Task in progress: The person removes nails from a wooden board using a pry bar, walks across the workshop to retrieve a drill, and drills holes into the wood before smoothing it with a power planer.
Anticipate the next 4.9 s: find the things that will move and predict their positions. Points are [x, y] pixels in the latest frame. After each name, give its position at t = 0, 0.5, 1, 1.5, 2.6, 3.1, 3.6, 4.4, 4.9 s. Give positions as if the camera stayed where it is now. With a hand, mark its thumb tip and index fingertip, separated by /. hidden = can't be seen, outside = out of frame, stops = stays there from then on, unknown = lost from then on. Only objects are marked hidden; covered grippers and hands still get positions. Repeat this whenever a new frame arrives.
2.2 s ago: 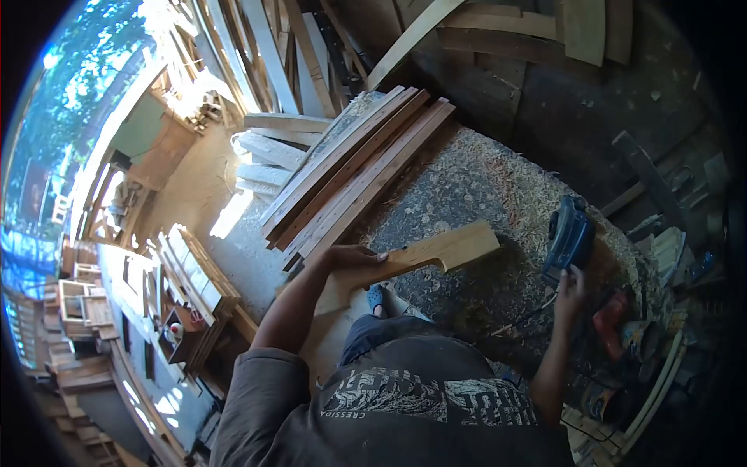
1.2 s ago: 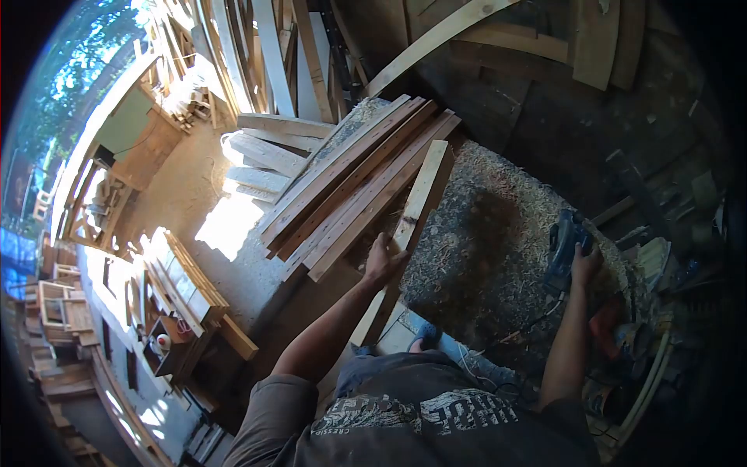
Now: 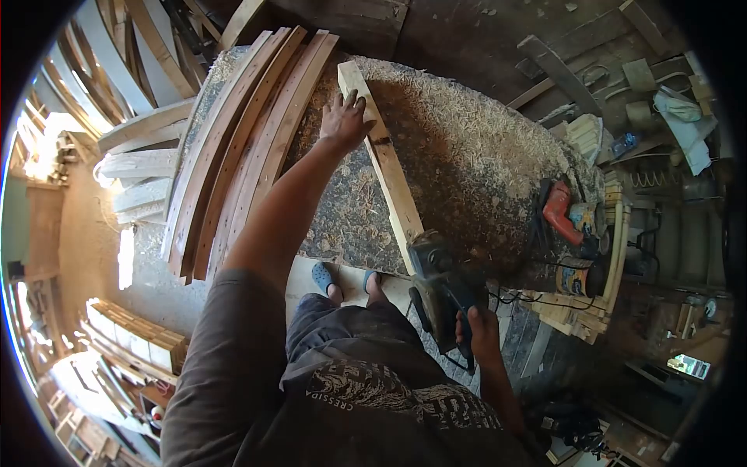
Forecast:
notched pale wooden board: [388, 170] [383, 160] [382, 154] [383, 160] [386, 171] [379, 149] [383, 164] [364, 128] [381, 155]
blue power planer: [446, 290] [445, 286] [420, 233] [419, 240] [360, 99] [354, 75] [421, 248] [396, 186] [352, 79]
left hand: [373, 122]/[361, 98] [372, 126]/[361, 101] [370, 113]/[360, 99] [371, 98]/[360, 101] [399, 269]/[413, 248] [385, 261]/[393, 239] [371, 134]/[365, 119] [340, 145]/[339, 140] [399, 259]/[411, 231]
right hand: [472, 305]/[461, 315] [470, 301]/[461, 315] [443, 231]/[436, 254] [444, 239]/[438, 261] [369, 49]/[372, 81] [357, 23]/[358, 49] [444, 240]/[437, 263] [417, 162]/[413, 191] [356, 32]/[360, 62]

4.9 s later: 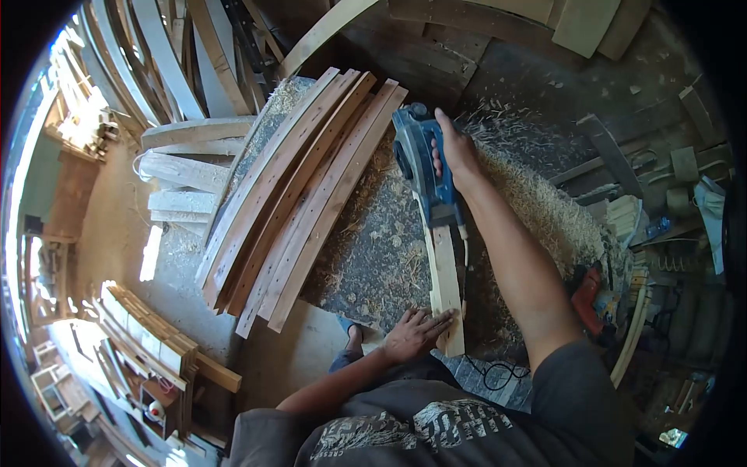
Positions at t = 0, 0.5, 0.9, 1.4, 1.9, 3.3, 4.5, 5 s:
notched pale wooden board: [437, 239] [443, 244] [456, 250] [452, 260] [444, 256] [446, 238] stops
blue power planer: [425, 161] [475, 203] [567, 344] [511, 365] [490, 381] [476, 286] [467, 344] [468, 332]
left hand: [433, 341]/[451, 318] [434, 313]/[428, 287] [465, 285]/[448, 259] [445, 236]/[434, 221] [439, 210]/[426, 174] [432, 187]/[425, 176] [447, 195]/[436, 175] [433, 188]/[433, 174]
right hand: [438, 111]/[436, 145] [487, 178]/[493, 195] [569, 346]/[569, 349] [513, 381]/[514, 380] [486, 405]/[490, 403] [479, 288]/[480, 288] [480, 354]/[475, 364] [481, 343]/[477, 357]

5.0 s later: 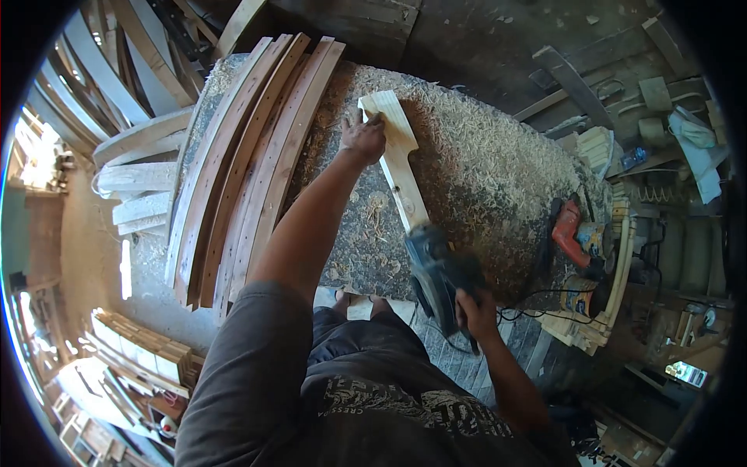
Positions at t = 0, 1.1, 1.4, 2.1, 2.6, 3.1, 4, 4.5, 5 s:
notched pale wooden board: [403, 189] [403, 192] [409, 200] [405, 196] [405, 196] [405, 196] [405, 196] [405, 196] [413, 212]
blue power planer: [444, 280] [442, 238] [474, 318] [421, 166] [379, 80] [486, 275] [511, 170] [512, 195] [470, 314]
left hand: [382, 135]/[381, 120] [357, 187]/[351, 175] [393, 150]/[380, 128] [351, 184]/[349, 172] [321, 263]/[320, 246] [401, 237]/[384, 241] [295, 326]/[304, 333] [323, 312]/[328, 318] [411, 186]/[399, 171]
right hand: [459, 290]/[458, 305] [454, 226]/[455, 246] [490, 337]/[486, 346] [426, 134]/[429, 164] [382, 36]/[386, 64] [518, 252]/[504, 272] [519, 154]/[533, 155] [523, 167]/[524, 176] [478, 332]/[486, 315]

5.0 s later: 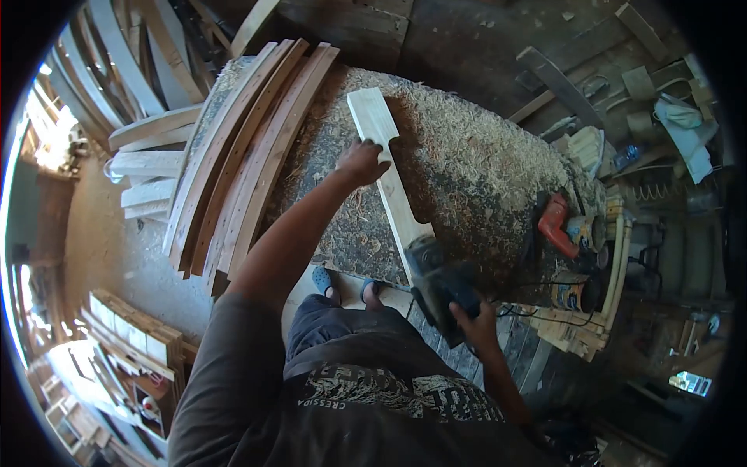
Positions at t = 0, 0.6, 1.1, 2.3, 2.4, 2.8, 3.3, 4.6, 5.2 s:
notched pale wooden board: [392, 193] [387, 180] [380, 165] [390, 180] [391, 179] [383, 169] [386, 175] [385, 176] [380, 170]
blue power planer: [444, 287] [422, 262] [378, 152] [453, 303] [450, 290] [421, 210] [376, 106] [427, 273] [392, 180]
left hand: [387, 164]/[378, 153] [382, 150]/[378, 143] [330, 155]/[332, 149] [363, 163]/[371, 145] [361, 165]/[371, 144] [356, 170]/[366, 152] [383, 249]/[399, 230] [357, 145]/[365, 127] [336, 188]/[343, 182]
right hand: [452, 305]/[462, 290] [426, 282]/[441, 263] [376, 141]/[390, 140] [458, 329]/[465, 322] [455, 316]/[462, 311] [428, 219]/[436, 220] [372, 91]/[389, 111] [430, 303]/[438, 297] [394, 180]/[402, 189]

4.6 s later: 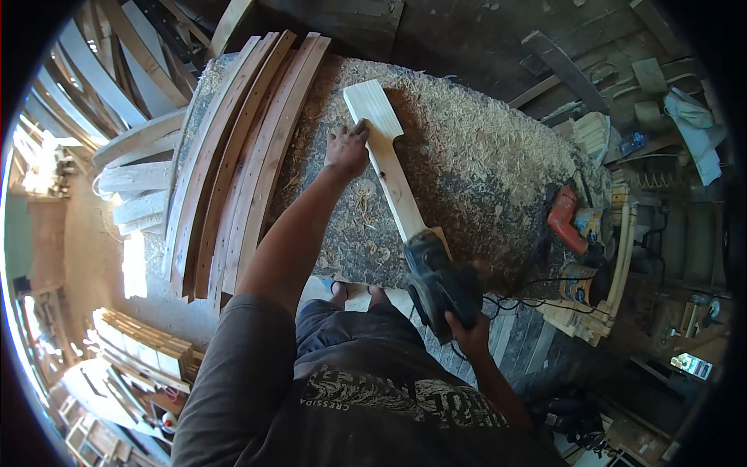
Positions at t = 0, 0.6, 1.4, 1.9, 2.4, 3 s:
notched pale wooden board: [393, 184] [389, 181] [394, 181] [398, 192] [403, 195] [465, 174]
blue power planer: [441, 284] [402, 192] [357, 85] [511, 164] [530, 173] [530, 173]
left hand: [359, 149]/[367, 127] [340, 199]/[347, 192] [395, 288]/[412, 267] [339, 284]/[344, 268] [383, 285]/[383, 268] [526, 289]/[464, 198]
right hand: [446, 316]/[453, 308] [405, 194]/[414, 200] [354, 57]/[362, 74] [519, 138]/[520, 146] [427, 274]/[447, 228] [514, 207]/[464, 192]

